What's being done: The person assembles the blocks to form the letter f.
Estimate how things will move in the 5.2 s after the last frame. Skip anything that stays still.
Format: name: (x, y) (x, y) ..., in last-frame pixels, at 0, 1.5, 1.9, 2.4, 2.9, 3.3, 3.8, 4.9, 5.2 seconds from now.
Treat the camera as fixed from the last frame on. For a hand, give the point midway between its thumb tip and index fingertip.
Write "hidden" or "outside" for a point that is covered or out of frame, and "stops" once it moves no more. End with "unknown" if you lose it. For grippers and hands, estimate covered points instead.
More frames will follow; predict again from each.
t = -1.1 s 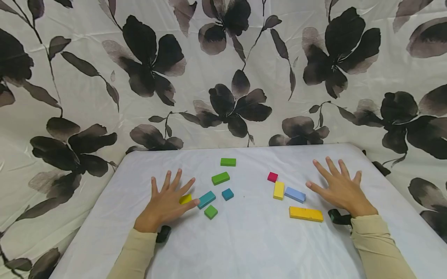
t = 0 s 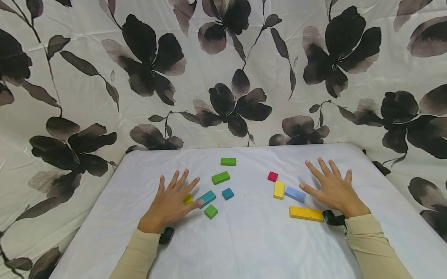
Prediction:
long orange-yellow block: (306, 213) (306, 213) (306, 213) (306, 213) (306, 213) (306, 213) (306, 213) (298, 211) (290, 205)
left hand: (195, 189) (215, 196) (227, 198) (244, 202) (264, 205) (276, 208) (284, 211) (278, 205) (271, 197)
right hand: (296, 172) (299, 192) (300, 198) (302, 202) (304, 205) (305, 208) (303, 208) (292, 211) (285, 207)

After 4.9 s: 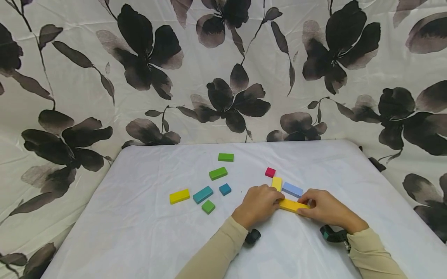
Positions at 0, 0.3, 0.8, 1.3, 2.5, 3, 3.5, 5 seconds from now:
long orange-yellow block: (295, 207) (287, 201) (273, 194) (270, 189) (259, 186) (258, 185) (256, 192) (253, 204)
left hand: (275, 201) (268, 194) (257, 183) (255, 178) (250, 175) (248, 175) (248, 181) (244, 191)
right hand: (289, 207) (283, 203) (270, 194) (264, 189) (254, 187) (253, 189) (251, 195) (247, 205)

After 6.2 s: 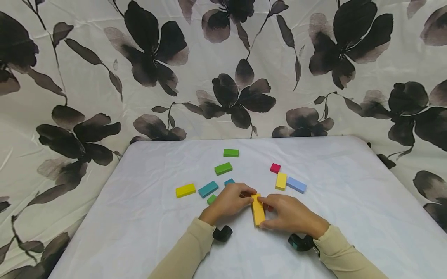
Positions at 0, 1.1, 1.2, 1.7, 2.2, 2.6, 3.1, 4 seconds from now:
left hand: (248, 195) (247, 200) (247, 200) (248, 201) (249, 202) (249, 200) (252, 193) (264, 181)
right hand: (252, 211) (250, 217) (250, 217) (251, 218) (251, 220) (254, 209) (273, 183) (291, 171)

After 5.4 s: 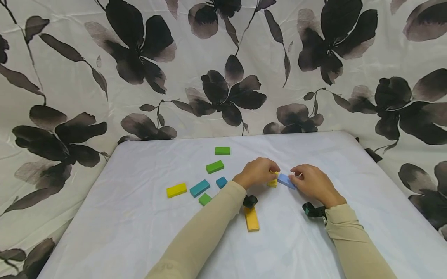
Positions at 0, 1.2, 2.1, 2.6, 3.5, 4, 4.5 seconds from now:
short yellow block: (273, 180) (273, 178) (272, 178) (271, 178) (259, 176) (251, 178) (246, 183)
left hand: (270, 174) (271, 177) (270, 175) (268, 172) (255, 170) (247, 172) (242, 175)

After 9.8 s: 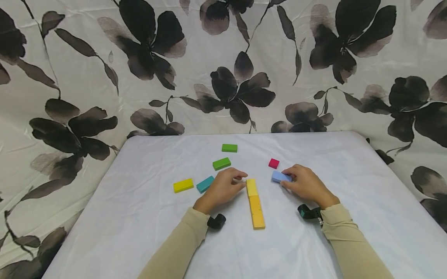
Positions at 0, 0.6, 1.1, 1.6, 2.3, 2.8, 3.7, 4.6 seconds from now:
light blue block: (281, 178) (276, 179) (272, 179) (269, 179) (267, 182) stops
left hand: (240, 180) (234, 184) (241, 194) (247, 203) (250, 208) (249, 208) unknown
right hand: (275, 178) (269, 179) (265, 178) (262, 180) (260, 181) stops

